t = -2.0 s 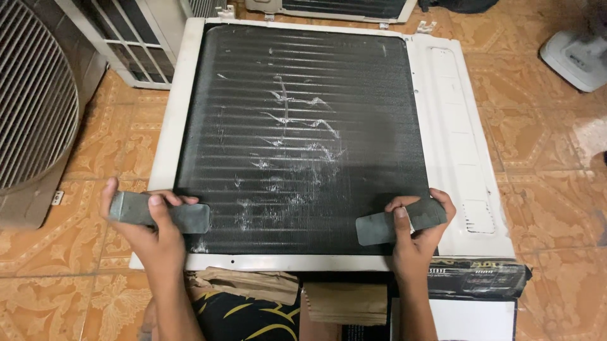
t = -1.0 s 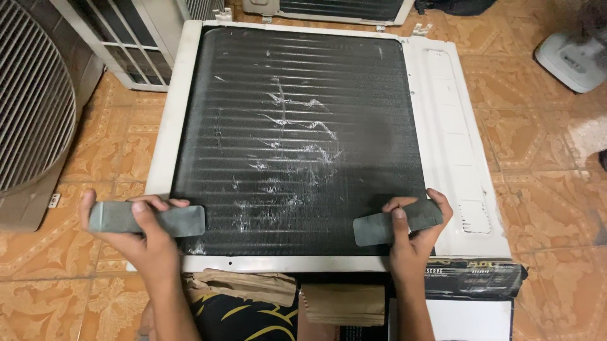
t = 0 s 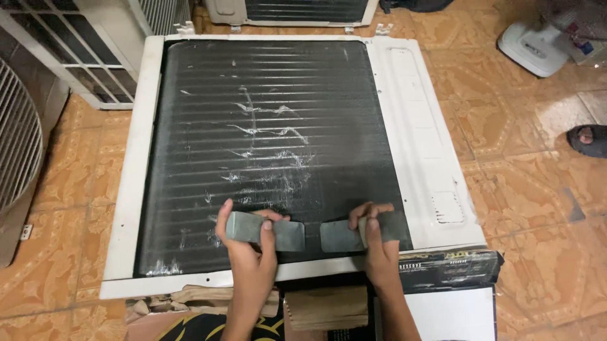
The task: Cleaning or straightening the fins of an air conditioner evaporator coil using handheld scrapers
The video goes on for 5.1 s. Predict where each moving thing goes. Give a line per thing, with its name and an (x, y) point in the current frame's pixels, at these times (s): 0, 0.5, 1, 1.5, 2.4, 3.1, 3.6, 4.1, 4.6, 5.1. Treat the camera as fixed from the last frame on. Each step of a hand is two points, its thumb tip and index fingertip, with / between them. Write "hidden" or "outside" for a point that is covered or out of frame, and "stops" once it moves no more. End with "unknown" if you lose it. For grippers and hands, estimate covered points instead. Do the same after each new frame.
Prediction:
gray metal scraper with pale band: (362, 233) (356, 238) (356, 236) (355, 237) (358, 235) (354, 237) (363, 234) (360, 236) (362, 235) (342, 239)
left hand: (266, 226)/(230, 202) (275, 229)/(243, 203) (273, 228)/(241, 203) (272, 228)/(239, 202) (269, 228)/(235, 203) (270, 228)/(238, 204) (270, 230)/(238, 207) (273, 232)/(244, 208) (266, 232)/(231, 213) (267, 230)/(235, 208)
right hand: (373, 217)/(367, 221) (356, 224)/(360, 231) (353, 220)/(365, 228) (348, 222)/(364, 232) (355, 219)/(369, 230) (352, 220)/(364, 231) (362, 216)/(375, 228) (355, 219)/(367, 228) (360, 220)/(374, 230) (339, 222)/(348, 234)

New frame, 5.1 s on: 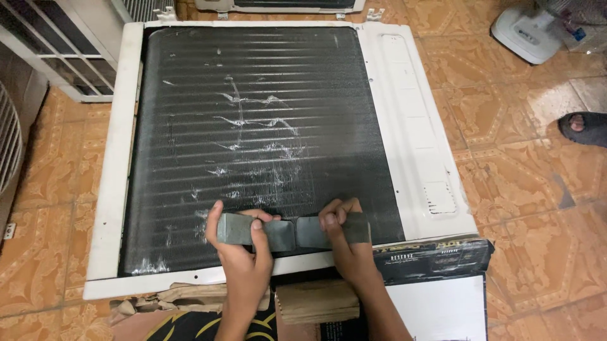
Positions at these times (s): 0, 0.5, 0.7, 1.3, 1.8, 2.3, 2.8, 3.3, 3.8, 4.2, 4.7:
gray metal scraper: (256, 232) (256, 232) (255, 232) (255, 232) (255, 231) (255, 232) (241, 230) (255, 229) stops
gray metal scraper with pale band: (333, 231) (330, 234) (325, 236) (316, 238) (327, 236) (321, 240) (423, 214) (404, 206) (410, 208) stops
left hand: (255, 224)/(221, 202) (256, 224)/(221, 201) (255, 224)/(220, 203) (255, 223)/(221, 202) (254, 224)/(220, 203) (255, 223)/(220, 201) (246, 225)/(192, 211) (271, 226)/(262, 197) (268, 226)/(239, 191) (269, 227)/(241, 191) (267, 228)/(261, 203)
right hand: (330, 214)/(339, 226) (324, 221)/(336, 232) (323, 225)/(328, 236) (316, 232)/(320, 245) (326, 229)/(334, 234) (318, 233)/(326, 243) (429, 199)/(433, 203) (399, 189)/(397, 175) (400, 191)/(398, 192) (413, 189)/(397, 202) (410, 190)/(396, 203)

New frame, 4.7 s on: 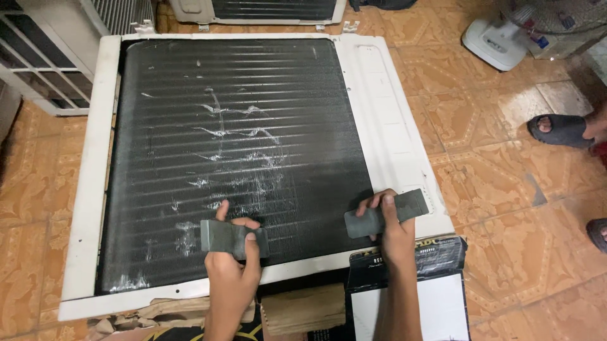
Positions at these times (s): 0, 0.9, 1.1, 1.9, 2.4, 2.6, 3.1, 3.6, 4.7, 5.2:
left hand: (248, 238)/(241, 213) (246, 238)/(250, 226) (246, 238)/(250, 229) (246, 237)/(251, 231) (247, 238)/(250, 226) (246, 238)/(251, 231) (246, 236)/(247, 228) (246, 236)/(248, 229) (260, 237)/(263, 230) (259, 239)/(266, 231)
right hand: (386, 194)/(375, 208) (389, 191)/(376, 206) (387, 192)/(373, 204) (392, 193)/(378, 206) (388, 192)/(373, 206) (387, 192)/(370, 204) (382, 198)/(382, 200) (373, 206)/(402, 177) (357, 200)/(354, 195) (351, 205)/(348, 200)

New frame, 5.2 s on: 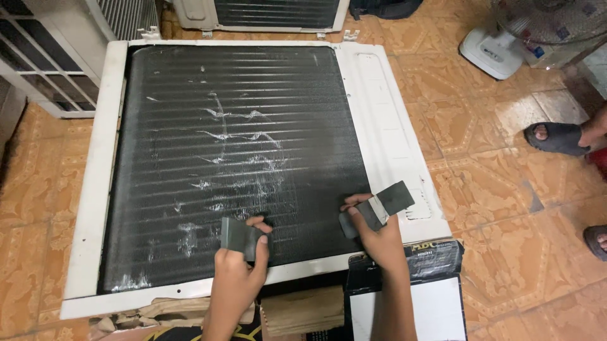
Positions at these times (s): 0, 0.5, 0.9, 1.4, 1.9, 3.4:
gray metal scraper: (243, 238) (211, 196) (206, 118) (214, 121) (203, 117) (220, 116)
gray metal scraper with pale band: (377, 209) (373, 208) (371, 206) (373, 205) (282, 111) (270, 112)
left hand: (261, 240)/(267, 232) (235, 199)/(238, 185) (229, 115)/(223, 112) (229, 129)/(221, 111) (215, 121)/(209, 114) (228, 124)/(228, 107)
right hand: (351, 208)/(348, 203) (350, 208)/(345, 202) (350, 205)/(345, 201) (348, 199)/(344, 200) (261, 115)/(262, 109) (254, 122)/(255, 113)

